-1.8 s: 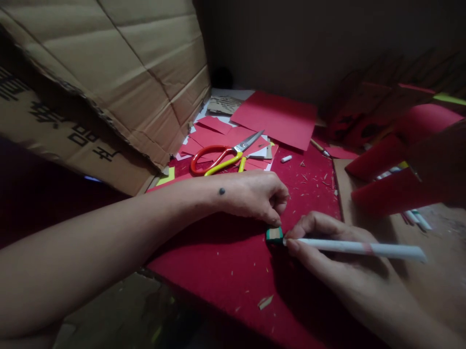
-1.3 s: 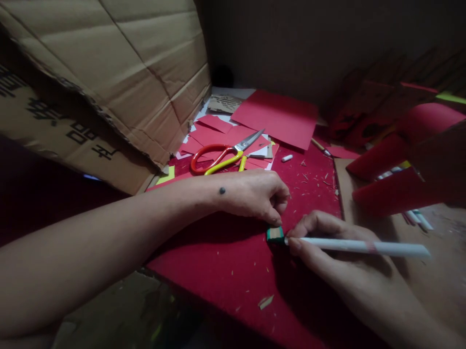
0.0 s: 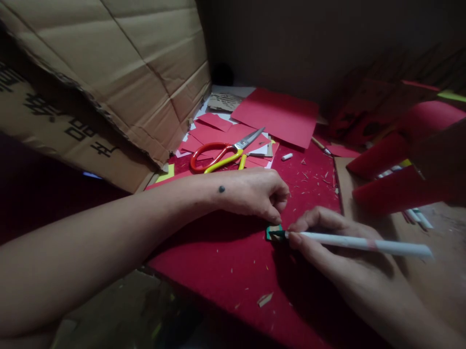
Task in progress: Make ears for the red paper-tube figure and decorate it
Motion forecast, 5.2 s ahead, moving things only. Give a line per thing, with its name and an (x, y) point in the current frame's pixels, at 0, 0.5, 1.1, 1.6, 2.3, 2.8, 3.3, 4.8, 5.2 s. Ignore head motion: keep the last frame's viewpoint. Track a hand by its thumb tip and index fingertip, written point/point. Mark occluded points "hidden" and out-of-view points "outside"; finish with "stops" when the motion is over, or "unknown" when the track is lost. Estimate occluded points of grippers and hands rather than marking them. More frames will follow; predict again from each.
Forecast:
white marker with green tip: (355, 242) (358, 242) (355, 242) (360, 243) (364, 237) (355, 239) (354, 240) (354, 239) (357, 231)
left hand: (276, 220)/(277, 217) (276, 220)/(276, 217) (276, 220)/(277, 217) (276, 220)/(276, 217) (280, 205)/(274, 209) (275, 218)/(274, 213) stops
right hand: (288, 232)/(296, 245) (291, 232)/(300, 247) (290, 232)/(295, 241) (294, 238)/(303, 250) (296, 229)/(305, 243) (290, 227)/(295, 237) (289, 229)/(294, 240) (289, 226)/(294, 235) (293, 223)/(300, 237)

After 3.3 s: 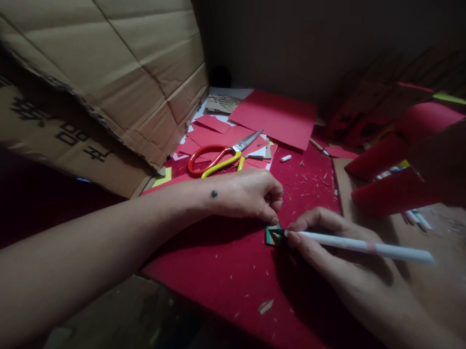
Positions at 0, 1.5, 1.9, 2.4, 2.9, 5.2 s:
white marker with green tip: (355, 244) (355, 243) (358, 235) (377, 230) (403, 258) hidden
left hand: (275, 222)/(274, 216) (276, 222)/(274, 217) (275, 222)/(274, 218) (282, 211)/(272, 215) (282, 201)/(273, 210) (290, 202)/(272, 203)
right hand: (289, 233)/(294, 244) (289, 230)/(294, 239) (293, 227)/(301, 241) (314, 227)/(318, 238) (328, 229)/(335, 239) unknown

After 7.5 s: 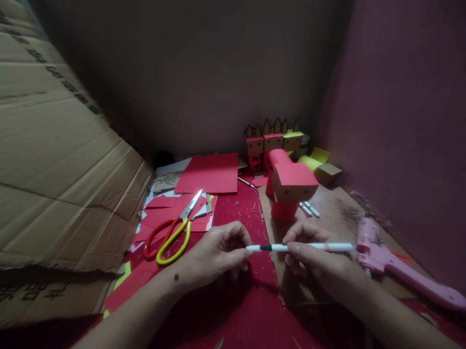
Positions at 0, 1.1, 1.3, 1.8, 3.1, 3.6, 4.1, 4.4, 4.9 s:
white marker with green tip: (307, 247) (305, 249) (256, 220) (225, 209) hidden hidden hidden hidden hidden
small white marker cap: (253, 249) (261, 252) (225, 223) (207, 218) hidden hidden hidden hidden hidden
pink hot glue gun: (386, 260) (386, 260) (386, 260) (386, 260) (372, 252) (379, 227) (392, 179) (364, 169) (358, 173)
left hand: (255, 252)/(250, 250) (261, 249)/(253, 254) (229, 224)/(222, 227) (214, 218)/(214, 216) (258, 210)/(248, 180) (286, 201)/(279, 168) (296, 199)/(278, 168) (295, 199)/(278, 170) (297, 199)/(281, 174)
right hand: (286, 244)/(288, 247) (282, 248)/(274, 258) (274, 261)/(261, 236) (254, 287)/(240, 269) (408, 275)/(377, 244) unknown

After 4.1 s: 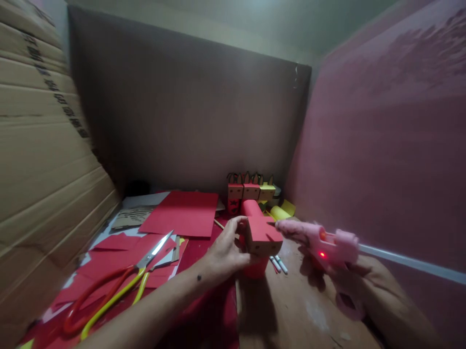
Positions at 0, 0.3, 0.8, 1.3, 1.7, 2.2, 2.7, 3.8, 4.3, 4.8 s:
pink hot glue gun: (331, 250) (313, 240) (310, 241) (308, 242) (310, 241) (311, 241) (314, 242) (313, 242) (336, 242) (332, 243)
right hand: (315, 262)/(304, 272) (308, 247)/(299, 276) (300, 248)/(299, 277) (298, 249)/(298, 277) (298, 250)/(303, 281) (299, 249)/(306, 283) (300, 252)/(316, 287) (300, 255)/(321, 290) (325, 253)/(340, 293) (322, 252)/(329, 285)

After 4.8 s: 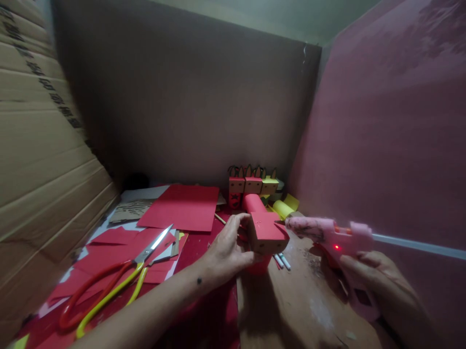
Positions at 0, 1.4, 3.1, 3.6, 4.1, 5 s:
green-edged cardboard ear: hidden hidden outside outside outside (263, 211)
green-edged cardboard ear: hidden hidden outside outside outside (301, 206)
pink hot glue gun: (344, 241) (353, 244) hidden (329, 294) stops
left hand: (265, 252)/(257, 221) (268, 254)/(258, 220) (180, 323)/(184, 305) outside/(163, 347) outside (266, 208)/(270, 208)
right hand: (333, 251)/(339, 286) (341, 254)/(354, 296) unknown

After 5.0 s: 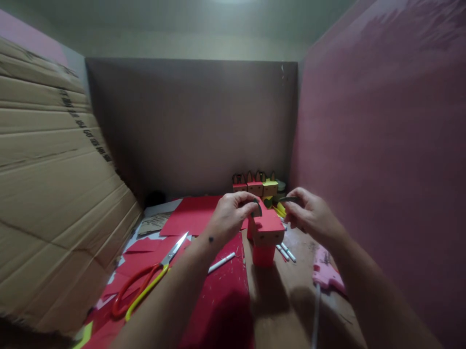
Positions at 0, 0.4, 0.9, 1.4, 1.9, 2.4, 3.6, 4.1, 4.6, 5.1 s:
green-edged cardboard ear: (288, 201) (290, 207) (281, 207) (274, 211) stops
left hand: (259, 205)/(263, 205) (259, 206)/(266, 209) (260, 209)/(264, 211) (259, 210)/(264, 211) (258, 210)/(263, 213) (255, 210)/(261, 211) (254, 213)/(261, 216) (253, 215)/(261, 219) (252, 216)/(257, 215) (255, 216)/(259, 220)
right hand: (283, 202)/(286, 205) (285, 209)/(288, 211) (282, 206)/(280, 215) (276, 209)/(274, 218) (276, 209)/(274, 221) (275, 210)/(273, 220) (274, 209)/(274, 217) (274, 211)/(275, 218) (278, 205)/(276, 212) (275, 212)/(276, 215)

